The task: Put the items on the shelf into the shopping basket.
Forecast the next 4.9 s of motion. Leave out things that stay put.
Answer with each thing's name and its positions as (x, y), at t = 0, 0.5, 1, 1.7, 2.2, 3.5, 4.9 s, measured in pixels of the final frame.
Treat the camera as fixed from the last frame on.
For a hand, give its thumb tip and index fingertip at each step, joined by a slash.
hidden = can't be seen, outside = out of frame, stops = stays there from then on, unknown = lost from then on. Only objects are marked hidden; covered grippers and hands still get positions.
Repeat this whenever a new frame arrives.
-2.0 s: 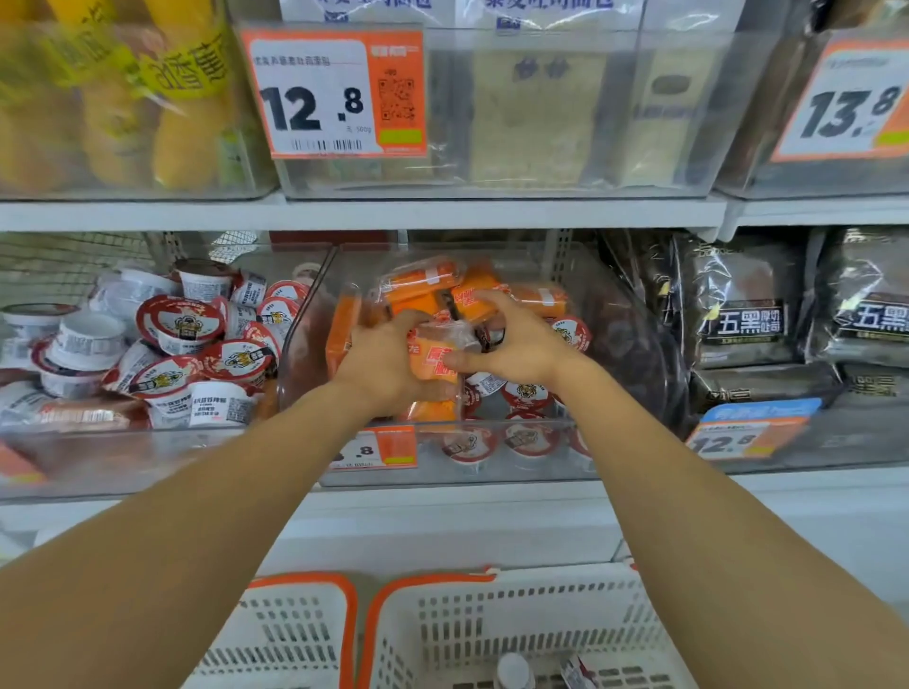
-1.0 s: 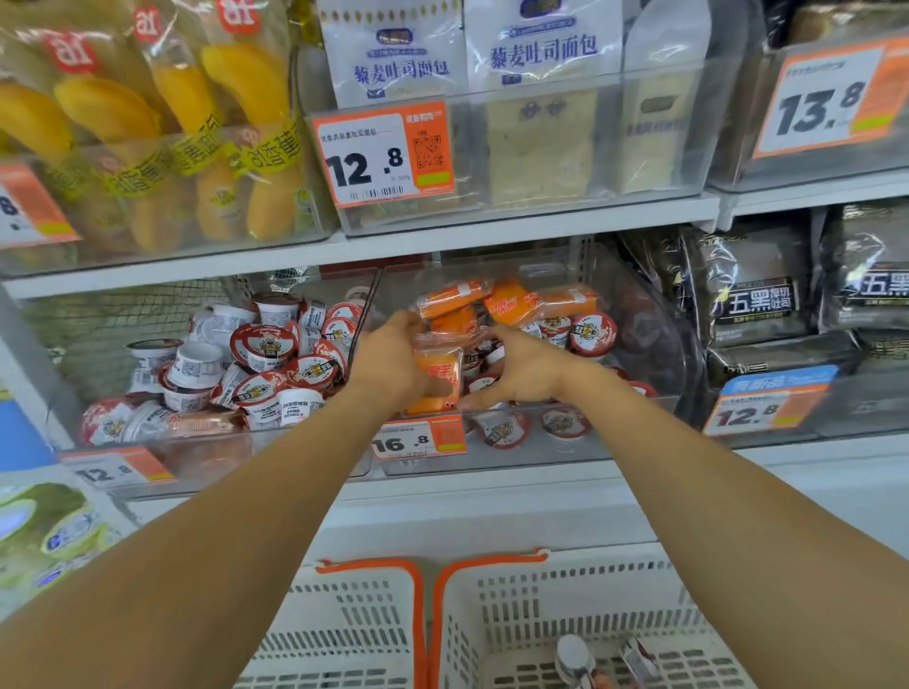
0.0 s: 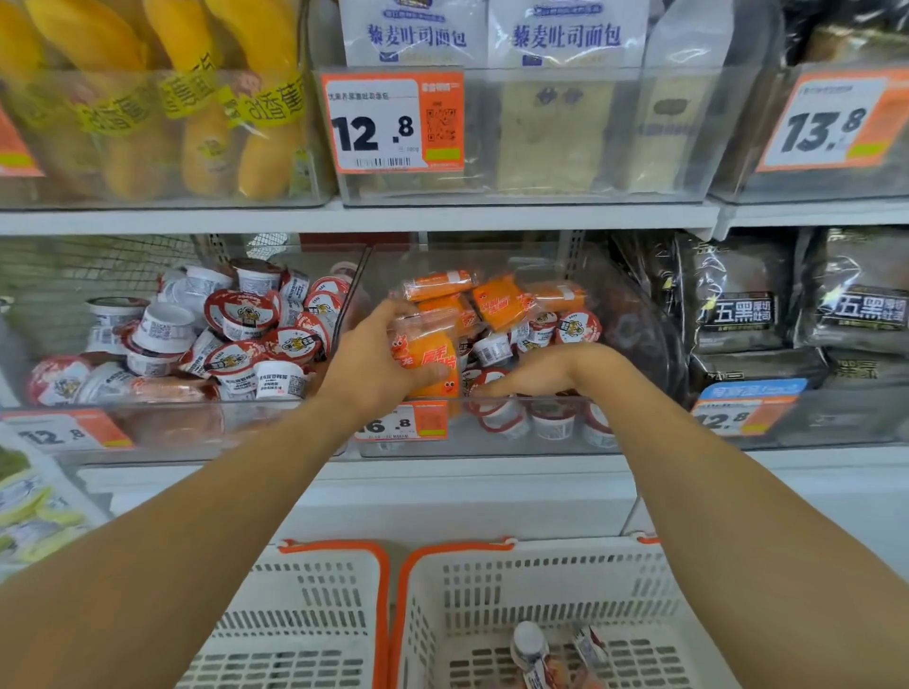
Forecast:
bunch of orange cake packets: (428, 355) (416, 355) (423, 312) outside outside stops
bunch of red-lidded white cups: (491, 386) (497, 374) (546, 332) outside outside hidden hidden
bunch of orange cake packets: (438, 290) (438, 290) (438, 290) (438, 290) (438, 290) (433, 311) outside
orange cake packet with cup: (501, 303) (501, 303) (501, 303) (501, 303) (501, 303) (520, 318) outside
left hand: (448, 371)/(417, 310) (448, 359)/(413, 302) (474, 302)/(416, 230) outside (478, 354)/(474, 366) (426, 327)/(433, 297) (503, 435)/(507, 438)
right hand: (469, 388)/(486, 376) (468, 361)/(478, 351) (514, 324)/(508, 293) outside (548, 414)/(541, 401) (506, 353)/(508, 298) (625, 481)/(611, 468)

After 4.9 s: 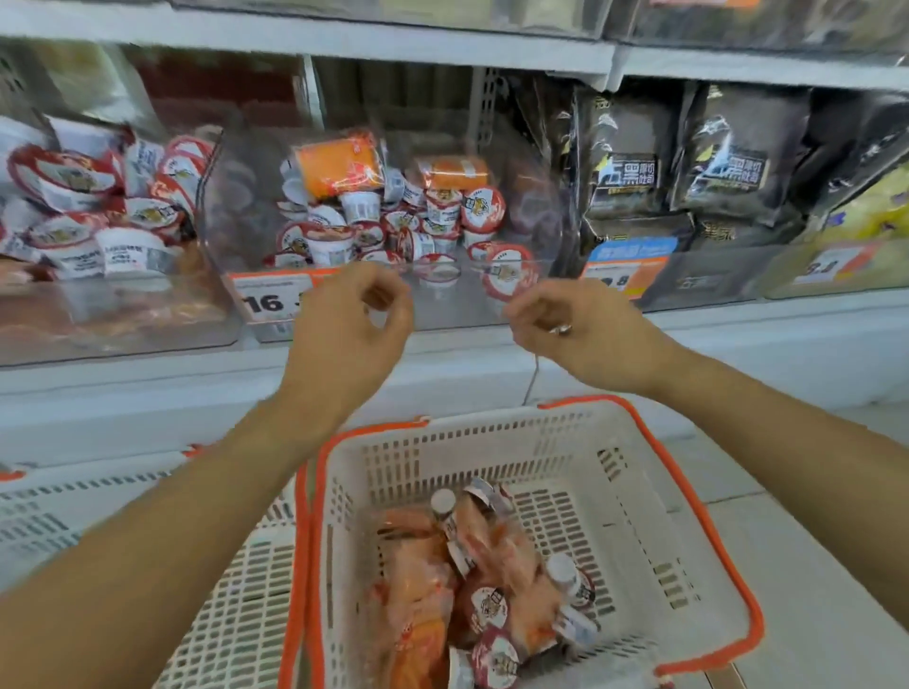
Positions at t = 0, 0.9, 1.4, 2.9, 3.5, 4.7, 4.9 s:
bunch of red-lidded white cups: (330, 247) (358, 251) (374, 260) (332, 255) (347, 240) (421, 494) (406, 473)
bunch of red-lidded white cups: (433, 253) (438, 238) (419, 248) (398, 275) (416, 244) (491, 493) (492, 476)
left hand: (401, 295)/(405, 298) (367, 278)/(357, 230) (395, 269)/(375, 241) (346, 253)/(343, 217) (350, 218)/(345, 167) (453, 479)/(438, 417) (395, 254)/(398, 232)
right hand: (518, 333)/(507, 323) (430, 220)/(433, 217) (408, 284)/(387, 213) (361, 257)/(364, 235) (390, 215)/(393, 199) (482, 498)/(471, 456) (490, 250)/(485, 227)

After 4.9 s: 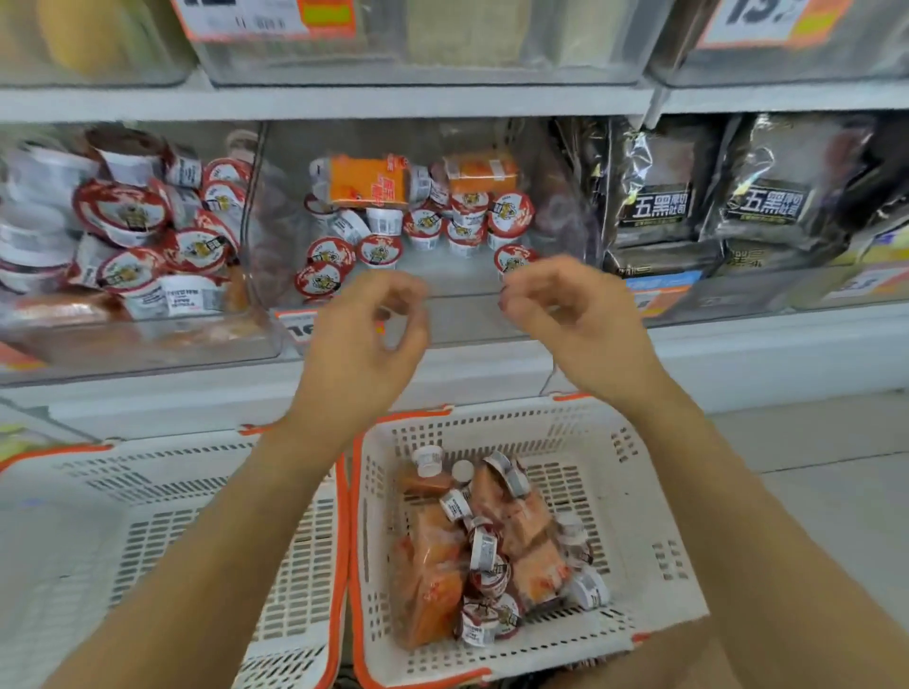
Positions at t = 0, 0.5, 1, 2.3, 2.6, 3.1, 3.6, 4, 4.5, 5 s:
bunch of red-lidded white cups: (338, 260) (349, 252) (389, 273) (407, 307) (439, 510) (437, 478) stops
bunch of red-lidded white cups: (514, 261) (511, 286) (453, 280) (467, 335) (494, 515) (488, 532) stops
pair of red-lidded white cups: hidden hidden hidden hidden (412, 263) (412, 263) (412, 263) (357, 268) (367, 250) (361, 255)
orange cake packet with cups: (368, 182) (368, 182) (368, 182) (368, 182) (368, 182) (368, 182) (368, 182) (373, 215) (441, 205) (510, 314)
left hand: (422, 313)/(424, 294) (364, 289)/(360, 214) (404, 293)/(390, 242) (418, 286)/(397, 238) (458, 502)/(428, 482) (433, 477)/(427, 451) (374, 273)/(353, 240) (347, 262)/(342, 258) (382, 222)/(357, 211) (348, 230)/(355, 216)
right hand: (510, 307)/(506, 289) (486, 287)/(478, 230) (462, 307)/(454, 239) (441, 341)/(433, 266) (469, 536)/(479, 480) (473, 524)/(472, 476) (425, 259)/(429, 203) (390, 274)/(368, 187) (425, 202)/(433, 198) (514, 299)/(501, 310)

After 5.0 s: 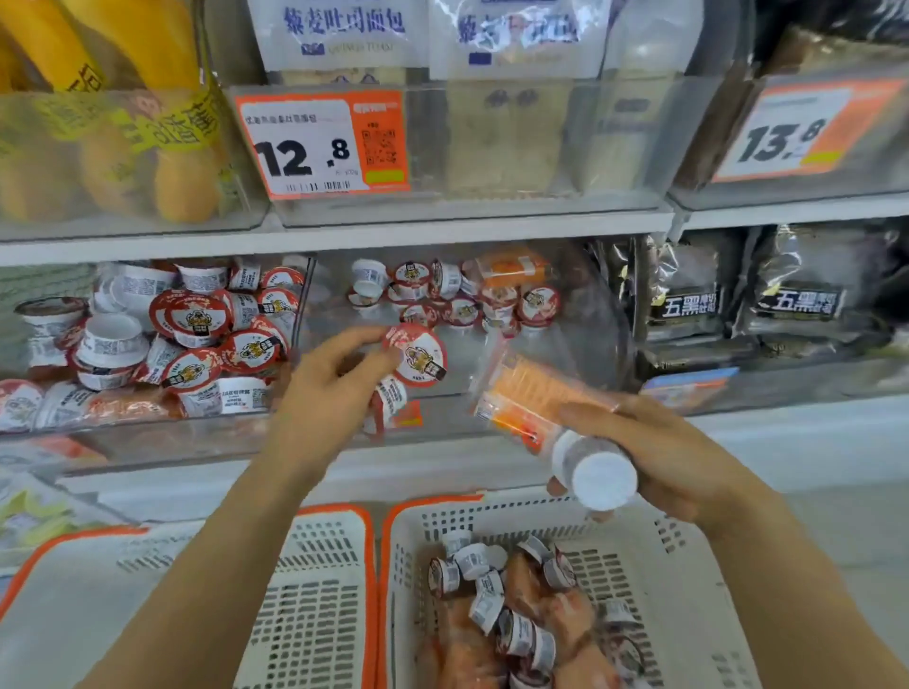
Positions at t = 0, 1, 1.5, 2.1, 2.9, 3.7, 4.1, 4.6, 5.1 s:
pair of red-lidded white cups: (406, 369) (484, 647) (484, 647) (484, 647) (484, 647) (484, 647) hidden hidden hidden
orange cake packet with cups: (547, 419) (534, 563) (534, 563) (534, 563) (534, 563) (534, 563) hidden hidden hidden
orange cake packet with cups: (511, 269) (511, 269) (479, 296) (471, 297) (468, 323) (518, 463) (523, 608) (537, 576) (537, 576)
left hand: (396, 349)/(403, 335) (459, 412)/(467, 405) (459, 332)/(439, 266) (458, 336)/(437, 281) (460, 334)/(442, 318) (517, 490)/(499, 471) (524, 627)/(510, 605) (464, 471)/(463, 450) (452, 379)/(420, 322)
right hand: (555, 418)/(540, 423) (574, 425)/(570, 413) (485, 358)/(493, 266) (465, 342)/(484, 266) (468, 357)/(475, 298) (529, 521)/(528, 436) (530, 661)/(530, 589) (558, 518)/(549, 494) (469, 408)/(483, 328)

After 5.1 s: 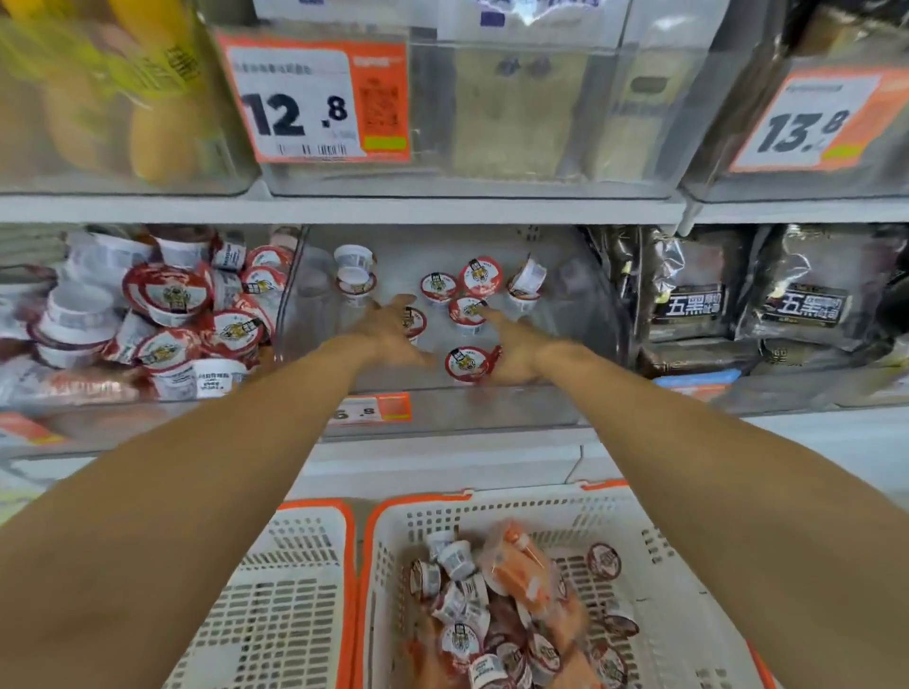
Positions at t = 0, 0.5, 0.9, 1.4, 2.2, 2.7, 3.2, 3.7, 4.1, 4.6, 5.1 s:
bunch of red-lidded white cups: (466, 315) (466, 315) (453, 302) (455, 315) (422, 340) (442, 290) (562, 598) outside outside hidden hidden
bunch of red-lidded white cups: hidden hidden hidden hidden hidden hidden (455, 312) (455, 312) (455, 312) (439, 303) (429, 312)
left hand: (442, 365)/(410, 306) (421, 321)/(370, 239) (426, 325)/(394, 284) (446, 277)/(417, 251) (421, 390)/(410, 292) (456, 329)/(453, 249) (582, 647)/(561, 552) (588, 618)/(570, 574) (474, 352)/(467, 337) (442, 358)/(419, 268) (438, 359)/(426, 291)
right hand: (458, 396)/(475, 314) (464, 345)/(490, 244) (464, 347)/(478, 250) (481, 366)/(488, 265) (434, 393)/(429, 310) (454, 357)/(451, 271) (570, 667)/(539, 564) (618, 664)/(610, 582) (529, 367)/(526, 325) (441, 344)/(464, 271) (435, 345)/(424, 292)

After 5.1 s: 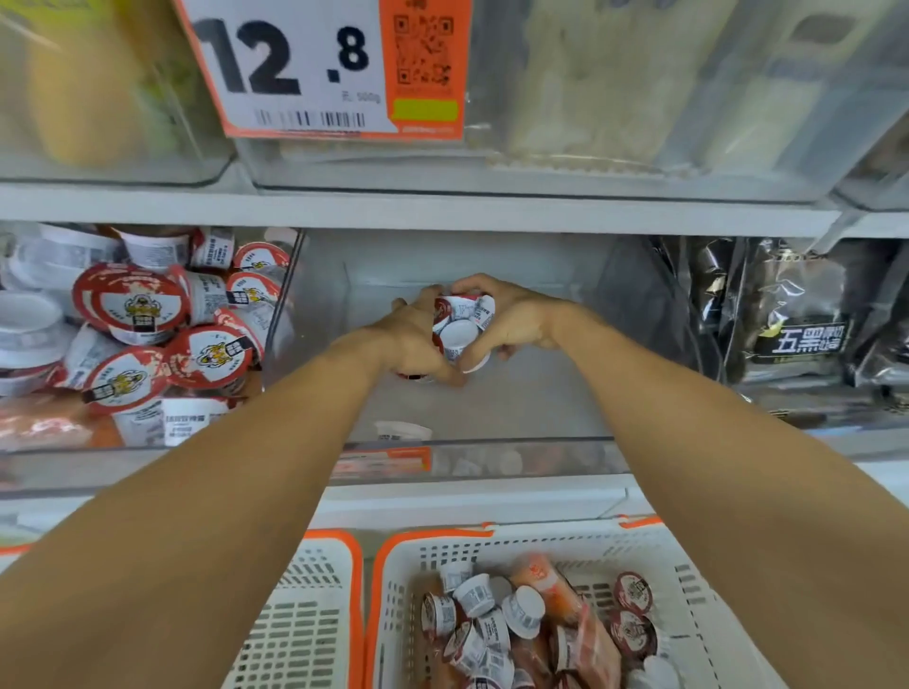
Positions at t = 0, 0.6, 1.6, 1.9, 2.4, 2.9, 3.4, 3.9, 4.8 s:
bunch of red-lidded white cups: (457, 330) (714, 668) outside hidden hidden hidden hidden hidden hidden
bunch of red-lidded white cups: hidden hidden (196, 388) (196, 388) (133, 379) (89, 373) (115, 381) (64, 380) (73, 353)
left hand: (463, 382)/(449, 297) outside/(648, 519) (180, 542)/(195, 551) (76, 381)/(12, 303) (93, 431)/(53, 301) (71, 420)/(28, 306) (32, 452)/(34, 294) (9, 381)/outside outside
right hand: (460, 366)/(448, 299) outside/(652, 539) (345, 588)/(295, 557) (88, 439)/(112, 310) (116, 447)/(162, 314) (57, 394)/(105, 301) (71, 387)/(110, 327) outside/(49, 352) (11, 340)/(57, 312)

